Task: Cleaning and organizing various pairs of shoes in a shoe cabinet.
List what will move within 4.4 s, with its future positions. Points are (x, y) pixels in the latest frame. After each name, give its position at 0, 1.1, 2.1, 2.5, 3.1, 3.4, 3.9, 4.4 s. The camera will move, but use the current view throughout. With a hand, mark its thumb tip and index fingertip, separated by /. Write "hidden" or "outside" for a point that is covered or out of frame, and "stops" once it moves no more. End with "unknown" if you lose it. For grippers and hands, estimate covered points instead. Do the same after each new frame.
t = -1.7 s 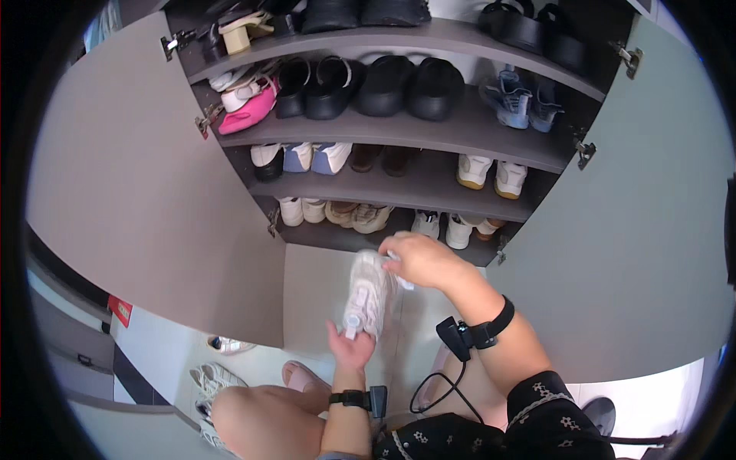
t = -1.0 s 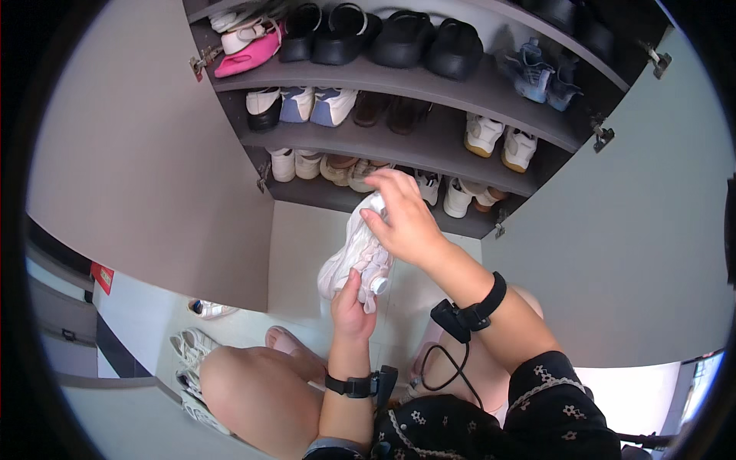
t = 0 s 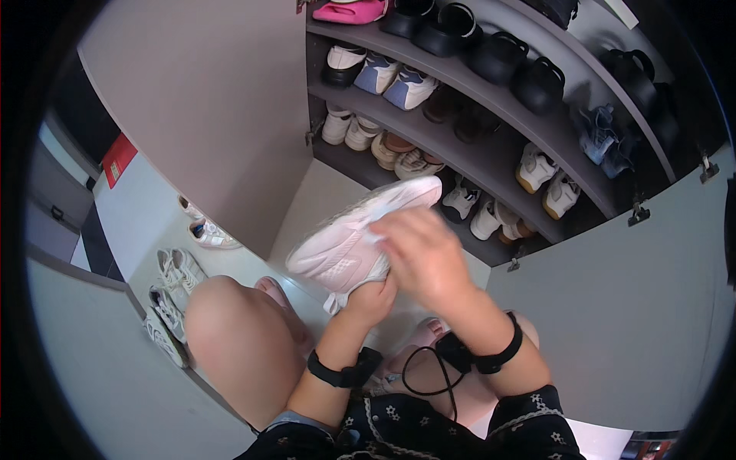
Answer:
pale pink sneaker with dial closure: (354, 236) (363, 237) (378, 210) (372, 209) (369, 210) (356, 209) (336, 207) (348, 202)
white cleaning wipe: (377, 225) (409, 183) (432, 178) (408, 232) (408, 196) (389, 271) (376, 249) (384, 243)
left hand: (395, 266)/(394, 240) (399, 263)/(397, 230) (324, 232)/(365, 209) (313, 232)/(359, 205) (310, 233)/(353, 204) unknown
right hand: (394, 241)/(386, 225) (420, 208)/(409, 195) (438, 203)/(433, 188) (421, 231)/(411, 215) (416, 213)/(413, 190) (403, 261)/(389, 251) (395, 254)/(377, 239) (398, 244)/(384, 222)

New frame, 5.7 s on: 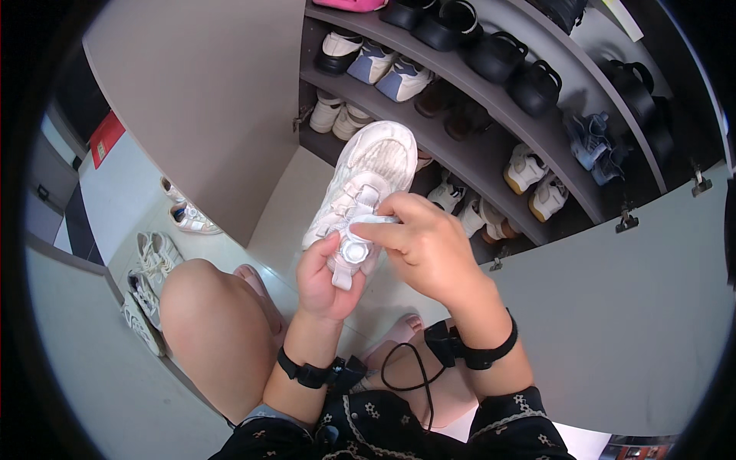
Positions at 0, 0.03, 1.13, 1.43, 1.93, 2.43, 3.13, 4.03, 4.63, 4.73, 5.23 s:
pale pink sneaker with dial closure: (361, 195) (363, 195) (366, 190) (373, 198) (378, 200) (374, 196) (363, 199) (363, 190) (360, 190) stops
white cleaning wipe: (373, 222) (377, 221) (391, 229) (378, 228) (392, 221) (392, 229) (388, 228) (394, 231) (379, 228) (371, 230) (372, 230)
left hand: (333, 234)/(357, 203) (334, 234)/(357, 203) (338, 235)/(357, 204) (350, 239)/(364, 207) (351, 238)/(369, 210) (353, 242)/(364, 208) (351, 245)/(355, 206) (336, 238)/(352, 208) (348, 241)/(353, 204) (350, 242)/(352, 206) (342, 243)/(343, 210)
right hand: (397, 240)/(368, 227) (401, 240)/(371, 229) (397, 235)/(392, 224) (391, 230)/(384, 220) (404, 225)/(398, 213) (393, 236)/(392, 221) (378, 236)/(381, 220) (387, 239)/(385, 224) (387, 233)/(382, 223) stops

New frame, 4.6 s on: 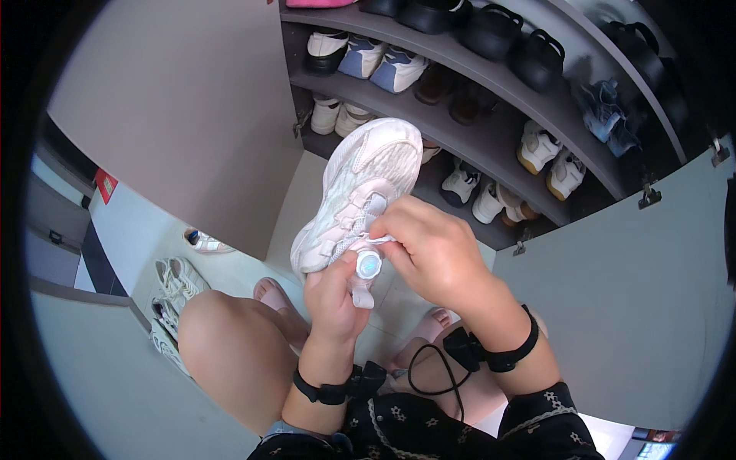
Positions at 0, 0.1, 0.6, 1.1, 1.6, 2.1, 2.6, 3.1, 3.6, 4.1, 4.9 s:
pale pink sneaker with dial closure: (359, 199) (361, 200) (357, 203) (366, 208) (380, 208) (380, 207) (366, 210) (368, 212) (348, 223) (356, 218) (353, 224)
white cleaning wipe: (382, 239) (373, 243) (375, 242) (392, 234) (400, 224) (410, 221) (396, 244) (398, 232) (392, 239) (393, 233) (392, 231)
left hand: (353, 256)/(354, 214) (355, 256)/(353, 216) (347, 258)/(346, 221) (334, 251)/(357, 226) (359, 245)/(371, 229) (365, 249)/(371, 221) (367, 251)/(358, 216) (356, 247)/(362, 221) (365, 249)/(360, 217) stops
right hand: (392, 243)/(385, 234) (385, 246)/(379, 238) (386, 245)/(379, 235) (391, 241)/(393, 231) (397, 231)/(402, 218) (402, 231)/(405, 219) (395, 247)/(393, 237) (387, 241)/(388, 231) (385, 242)/(387, 233) (378, 245)/(378, 232) (377, 241)/(376, 234)

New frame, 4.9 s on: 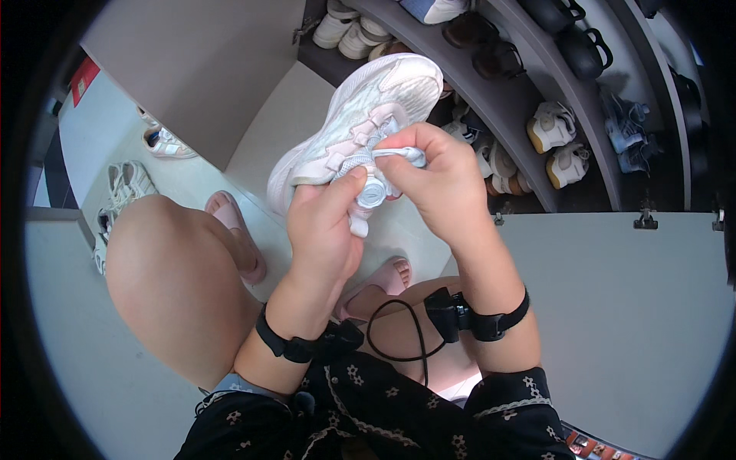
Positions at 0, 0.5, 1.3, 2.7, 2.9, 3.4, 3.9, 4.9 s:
pale pink sneaker with dial closure: (358, 133) (362, 129) (369, 139) (378, 127) (376, 123) (375, 128) (379, 133) (371, 128)
white cleaning wipe: (401, 155) (405, 153) (381, 169) (375, 173) (386, 171) (386, 174) (381, 173) (404, 147)
left hand: (361, 167)/(362, 127) (362, 169)/(366, 130) (352, 172)/(360, 153) (361, 179)/(367, 147) (356, 169)/(360, 137) (360, 175)/(364, 143) (362, 178)/(366, 147) (361, 172)/(365, 137)
right hand: (380, 162)/(380, 154) (383, 161)/(380, 151) (381, 175)/(381, 161) (384, 174)/(386, 163) (389, 173)/(390, 164) (390, 177)/(392, 167) (388, 177)/(388, 166) (405, 154)/(410, 146)

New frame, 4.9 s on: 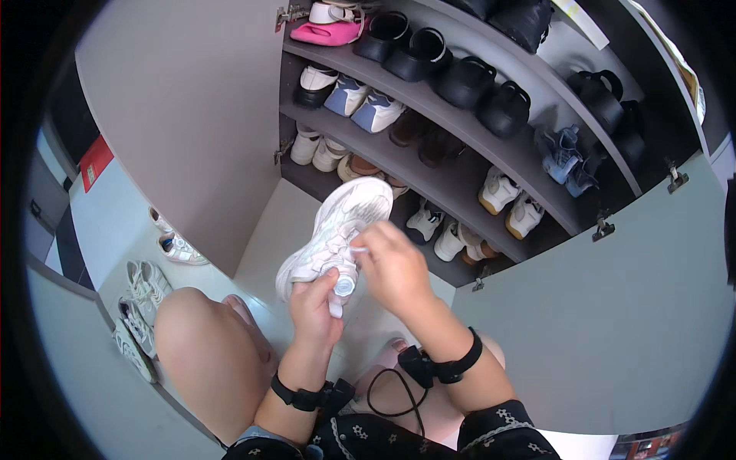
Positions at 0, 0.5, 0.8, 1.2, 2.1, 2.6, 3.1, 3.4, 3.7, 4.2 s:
pale pink sneaker with dial closure: (336, 238) (336, 249) (327, 259) (319, 265) (326, 271) (335, 230) (339, 243) (315, 249) (289, 311) (277, 320)
white cleaning wipe: (359, 248) (419, 204) (402, 210) (388, 227) (348, 272) (419, 228) (364, 247) (358, 299) (358, 294) (345, 291)
left hand: (333, 270)/(334, 245) (362, 286)/(354, 249) (365, 289)/(366, 260) (361, 285)/(358, 254) (377, 294)/(372, 258) (304, 261)/(324, 228) (280, 256)/(321, 232) (297, 258)/(314, 240) (286, 302)/(293, 296) (294, 312)/(298, 310)
right hand: (361, 252)/(363, 247) (420, 214)/(421, 194) (411, 224)/(405, 204) (372, 256)/(362, 240) (363, 280)/(343, 259) (420, 231)/(418, 213) (373, 255)/(366, 240) (369, 292)/(359, 284) (359, 279)/(353, 275) (359, 270)/(351, 264)

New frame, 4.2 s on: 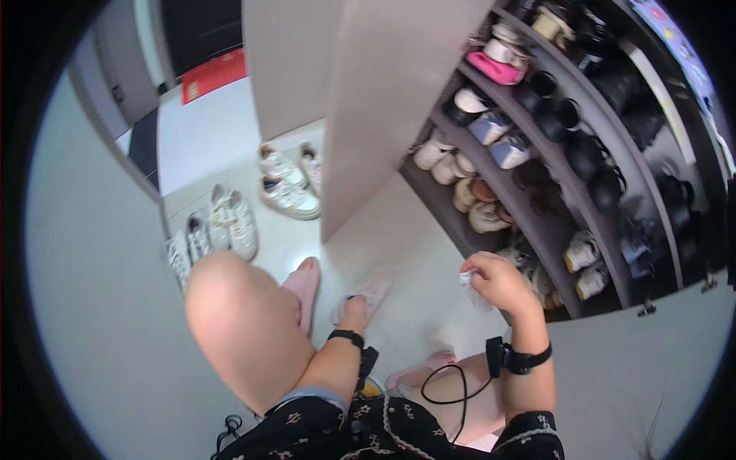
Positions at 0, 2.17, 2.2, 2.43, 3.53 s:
pale pink sneaker with dial closure: (366, 294) (396, 311) (396, 311) (396, 311) hidden
white cleaning wipe: (474, 290) (476, 260) (479, 260) (493, 267) (473, 279)
left hand: (379, 294)/(381, 294) (312, 231)/(293, 230) (312, 231)/(293, 230) (329, 226)/(300, 236) (261, 275)/(261, 284)
right hand: (493, 277)/(487, 270) (478, 245)/(472, 243) (480, 246)/(474, 243) (492, 250)/(486, 249) (468, 270)/(467, 274)

